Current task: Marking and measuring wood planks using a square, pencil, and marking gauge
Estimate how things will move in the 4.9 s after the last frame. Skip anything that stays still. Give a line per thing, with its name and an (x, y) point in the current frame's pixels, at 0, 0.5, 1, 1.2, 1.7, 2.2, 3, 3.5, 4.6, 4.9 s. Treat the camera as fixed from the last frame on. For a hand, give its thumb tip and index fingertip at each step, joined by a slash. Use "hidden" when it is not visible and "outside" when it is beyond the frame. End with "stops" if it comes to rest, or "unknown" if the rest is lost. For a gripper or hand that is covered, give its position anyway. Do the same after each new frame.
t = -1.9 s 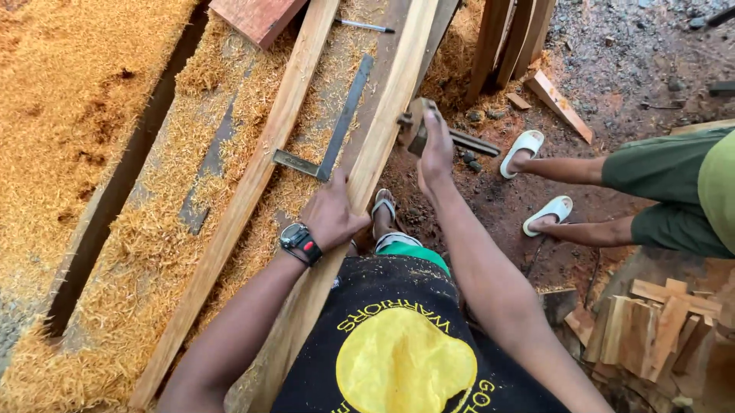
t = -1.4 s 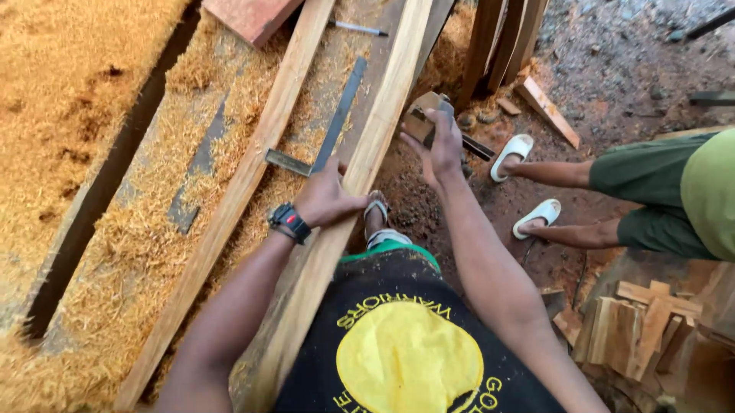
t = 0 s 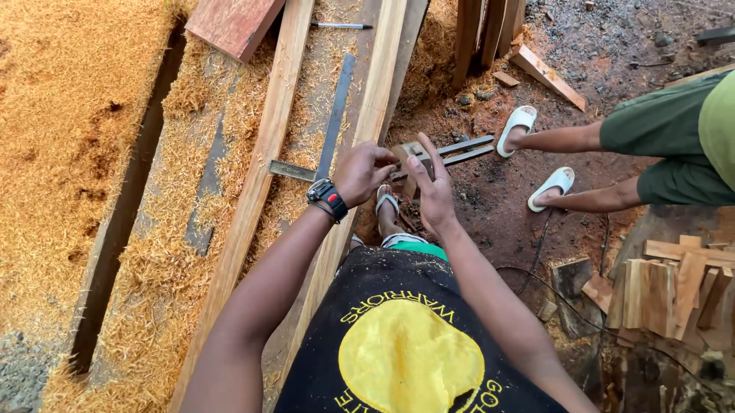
wooden marking gauge: (416, 163) (418, 165) (416, 165) (416, 163) (418, 141) (413, 130) (410, 128) (414, 133) (413, 120) (414, 121)
long pale wooden plank: (357, 172) (357, 172) (357, 172) (357, 172) (357, 172) (357, 172) (364, 154) (369, 165) stops
left hand: (395, 168)/(398, 162) (392, 170)/(392, 166) (387, 172)/(394, 166) (383, 169)/(394, 161) (361, 146)/(360, 133) (383, 121)/(386, 120) (381, 203)/(355, 180) (377, 120)/(382, 115) (393, 121)/(395, 117) (391, 122)/(393, 119)
right hand: (411, 157)/(422, 132) (401, 159)/(411, 139) (398, 162)/(413, 139) (398, 160)/(406, 141) (415, 126)/(422, 122) (400, 111)/(422, 113) (398, 123)/(419, 113) (403, 128)/(422, 115) (411, 122)/(430, 105) (408, 121)/(427, 103)

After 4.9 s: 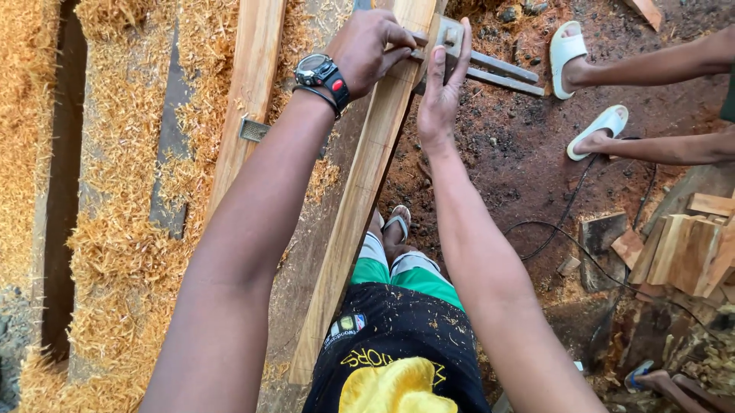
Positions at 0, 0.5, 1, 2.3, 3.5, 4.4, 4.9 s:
wooden marking gauge: (449, 52) (447, 54) (449, 53) outside (473, 48) (473, 76) (467, 76)
long pale wooden plank: (385, 117) (385, 117) (373, 145) (438, 222) (393, 179) (398, 92) (403, 59)
left hand: (415, 52)/(417, 47) (397, 55)/(397, 43) (365, 228)/(344, 212) (460, 220)/(402, 138) (406, 243)/(376, 191) outside/(444, 10) outside/(442, 32)
right hand: (442, 52)/(471, 22) (437, 52)/(469, 21) (416, 43)/(464, 21) outside (407, 61)/(478, 20) (419, 101)/(436, 85) (460, 103)/(472, 53)

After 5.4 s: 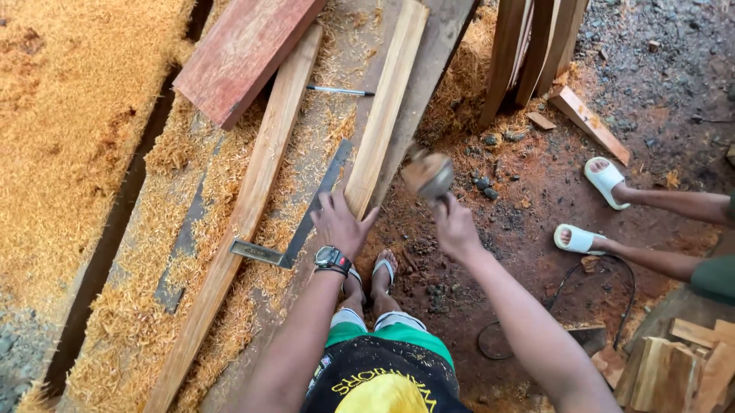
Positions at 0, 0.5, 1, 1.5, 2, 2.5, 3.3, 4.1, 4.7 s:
wooden marking gauge: (428, 176) (425, 90) (441, 107) (396, 266) (383, 280) (373, 219) (394, 196) (408, 171) (370, 213)
long pale wooden plank: (356, 201) (344, 198) (346, 200) (324, 247) (317, 278) (302, 321) (290, 356) (287, 358) (286, 330)
left hand: (367, 200)/(342, 184) (358, 212)/(332, 202) (361, 213)/(328, 197) (391, 247)/(389, 256) (328, 319)/(299, 288) (313, 362)/(296, 331) (303, 375)/(284, 356) (301, 379)/(278, 344) (302, 363)/(275, 333)
right hand: (433, 200)/(427, 205) (433, 97)/(421, 126) (429, 141)/(426, 163) (420, 279)/(415, 261) (393, 262)/(376, 253) (363, 211)/(380, 189) (378, 188)/(396, 167) (388, 172)/(433, 132) (365, 246)/(379, 192)

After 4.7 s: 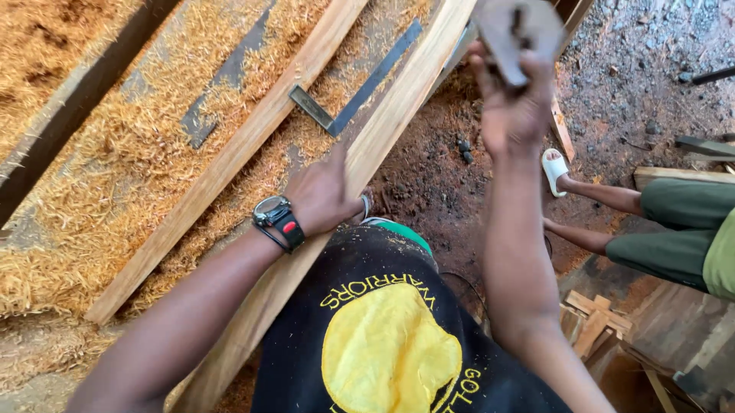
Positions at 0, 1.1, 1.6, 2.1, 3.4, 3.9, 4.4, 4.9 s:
wooden marking gauge: (517, 37) (489, 61) (499, 61) (476, 69) (476, 72) (477, 70) (458, 38) (502, 49)
long pale wooden plank: (362, 166) (360, 177) (360, 179) (371, 177) (377, 173) (379, 172) (373, 168) (370, 173)
left hand: (368, 203)/(344, 172) (363, 213)/(338, 183) (364, 211)/(345, 194) (384, 212)/(353, 192) (387, 209)/(357, 183) (388, 210)/(357, 182) (374, 211)/(350, 185) (372, 211)/(348, 183)
right hand: (517, 56)/(516, 29) (488, 66)/(467, 62) (488, 65)/(502, 51) (463, 70)/(485, 54) (464, 73)/(479, 61) (454, 66)/(467, 62) (454, 65)/(471, 12) (468, 59)/(511, 38)

